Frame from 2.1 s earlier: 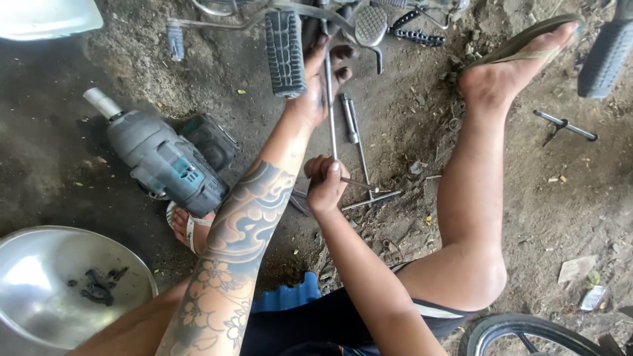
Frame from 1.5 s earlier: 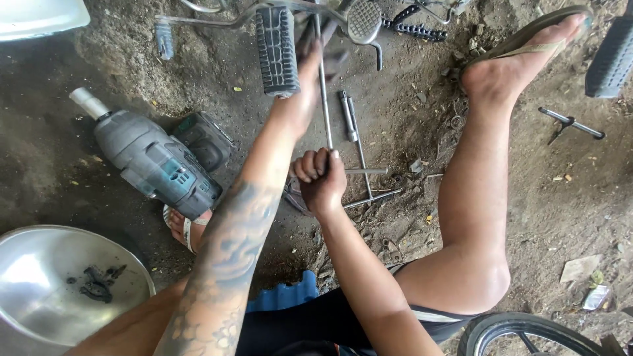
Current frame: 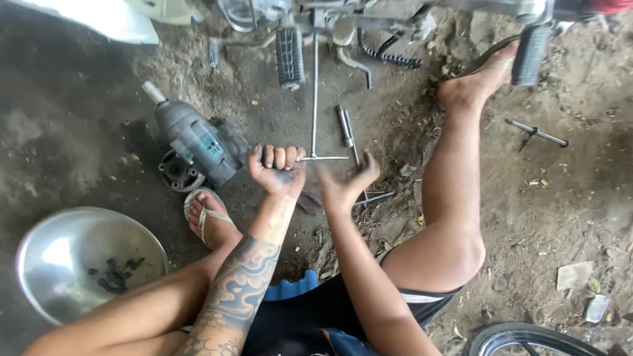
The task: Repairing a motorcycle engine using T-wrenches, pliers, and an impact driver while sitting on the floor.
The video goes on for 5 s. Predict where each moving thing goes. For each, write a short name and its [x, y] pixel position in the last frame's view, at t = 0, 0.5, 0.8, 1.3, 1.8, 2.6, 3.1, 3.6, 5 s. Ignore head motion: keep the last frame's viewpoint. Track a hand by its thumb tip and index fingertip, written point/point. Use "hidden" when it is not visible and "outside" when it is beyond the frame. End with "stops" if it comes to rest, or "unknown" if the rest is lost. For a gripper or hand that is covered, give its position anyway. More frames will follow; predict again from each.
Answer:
long steel T-handle socket wrench: [315, 104] [324, 97] [321, 94] [318, 92] [321, 92] [326, 83] [334, 92] [333, 89] [319, 90]
left hand: [257, 144]/[266, 165] [279, 136]/[286, 152] [340, 119]/[340, 123] [330, 107]/[330, 113] [327, 97]/[329, 103] [337, 127]/[329, 105] [354, 116]/[346, 104] [343, 104]/[347, 104] [325, 101]/[331, 95]
right hand: [321, 160]/[348, 150] [330, 151]/[331, 150] [327, 149]/[331, 143] [325, 155]/[329, 162] [294, 175]/[295, 153] [321, 137]/[333, 124] [335, 148]/[332, 143] [333, 153]/[341, 142] [320, 164]/[332, 149]

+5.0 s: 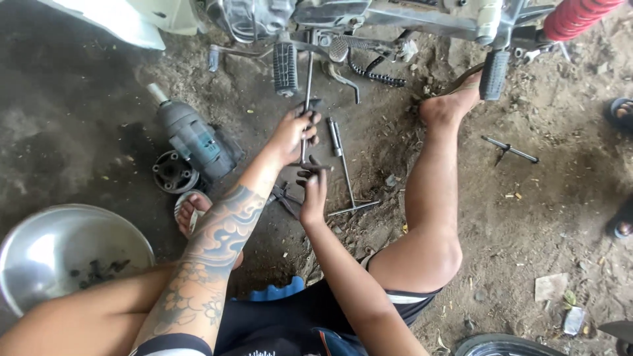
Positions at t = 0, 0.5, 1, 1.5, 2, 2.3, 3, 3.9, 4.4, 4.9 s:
long steel T-handle socket wrench: [307, 107] [314, 123] [326, 122] [375, 199] [319, 106] [312, 94] [316, 94] [317, 88] [318, 89] [323, 94]
left hand: [312, 115]/[317, 110] [325, 139]/[326, 136] [335, 116]/[332, 114] [317, 139]/[303, 140] [322, 121]/[323, 103] [322, 118]/[315, 97] [322, 117]/[314, 89] [322, 118]/[317, 96] [327, 132]/[324, 96] [333, 125]/[320, 102]
right hand: [307, 174]/[318, 162] [318, 184]/[315, 179] [338, 165]/[333, 163] [375, 237]/[366, 232] [325, 138]/[320, 136] [322, 134]/[320, 135] [323, 133]/[320, 136] [322, 132]/[323, 141] [324, 131]/[322, 142] [317, 137]/[322, 125]

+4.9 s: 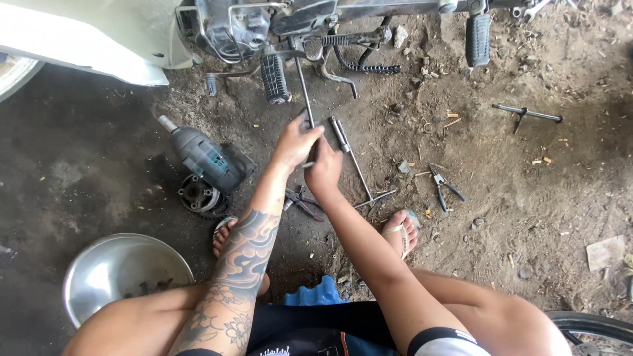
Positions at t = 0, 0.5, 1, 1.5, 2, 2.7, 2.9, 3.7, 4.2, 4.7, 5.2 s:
left hand: [323, 134]/[309, 116] [323, 136]/[317, 121] [330, 127]/[326, 114] [319, 125]/[316, 114] [316, 124]/[316, 109] [319, 121]/[317, 103] [324, 123]/[320, 106] [319, 121]/[317, 103] [309, 121]/[307, 103] stops
right hand: [312, 148]/[314, 136] [327, 159]/[325, 168] [340, 155]/[337, 152] [336, 147]/[331, 150] [312, 175]/[323, 161] [324, 157]/[320, 164] [324, 158]/[329, 157] [355, 155]/[340, 164] [304, 169]/[312, 158] [307, 164]/[309, 163] [310, 168]/[328, 160]

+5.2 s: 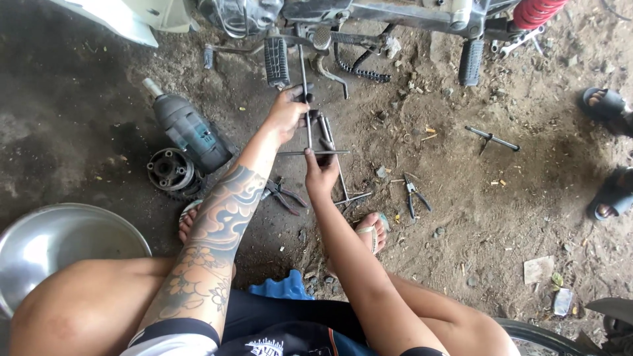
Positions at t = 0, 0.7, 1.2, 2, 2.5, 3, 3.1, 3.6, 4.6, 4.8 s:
long steel T-handle socket wrench: [306, 99] [307, 95] [308, 97] [316, 109] [330, 114] [342, 159] [345, 179] [330, 157] [316, 139] [314, 140]
left hand: [308, 108]/[311, 86] [307, 106]/[315, 91] [311, 106]/[316, 87] [329, 111]/[328, 98] [331, 99]/[333, 99] [339, 120]/[315, 99] [338, 123]/[338, 99] [362, 94]/[348, 51] unknown
right hand: [307, 150]/[324, 146] [301, 155]/[309, 149] [308, 154]/[313, 161] [332, 152]/[332, 146] [335, 153]/[331, 145] [361, 188]/[364, 191] [351, 204]/[351, 208] [336, 180]/[335, 185] [323, 176]/[319, 176] [327, 173]/[324, 172]

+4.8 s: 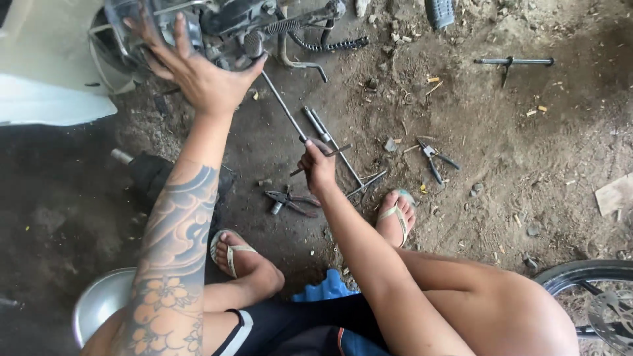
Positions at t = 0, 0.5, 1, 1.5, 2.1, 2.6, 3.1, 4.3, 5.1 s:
long steel T-handle socket wrench: [285, 109] [276, 107] [268, 111] [264, 117] [267, 116] [271, 110] [273, 95] [279, 109] [278, 112]
left hand: [265, 42]/[183, 17] [270, 49]/[202, 37] [268, 52]/[222, 44] [274, 55]/[243, 52] [269, 48]/[241, 52] [269, 46]/[235, 49] [268, 50]/[225, 44] [261, 50]/[227, 45] [266, 48]/[228, 43]
right hand: [309, 141]/[308, 140] [299, 141]/[296, 142] [288, 143]/[282, 147] [272, 155]/[266, 143] [278, 159]/[285, 159] [279, 174]/[282, 161] [280, 151]/[269, 138] [298, 150]/[300, 155] [287, 153]/[296, 162]

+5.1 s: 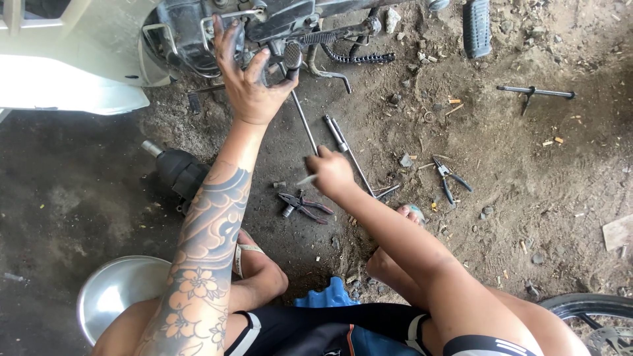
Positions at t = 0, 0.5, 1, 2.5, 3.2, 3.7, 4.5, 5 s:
long steel T-handle socket wrench: [303, 119] [298, 113] [289, 119] [296, 114] stops
right hand: [308, 158]/[316, 167] [309, 153]/[313, 129] [307, 152]/[303, 157] [306, 151]/[304, 132] [313, 148]/[304, 138] [311, 146]/[300, 135] [312, 146]/[306, 140] [304, 150]/[305, 131]

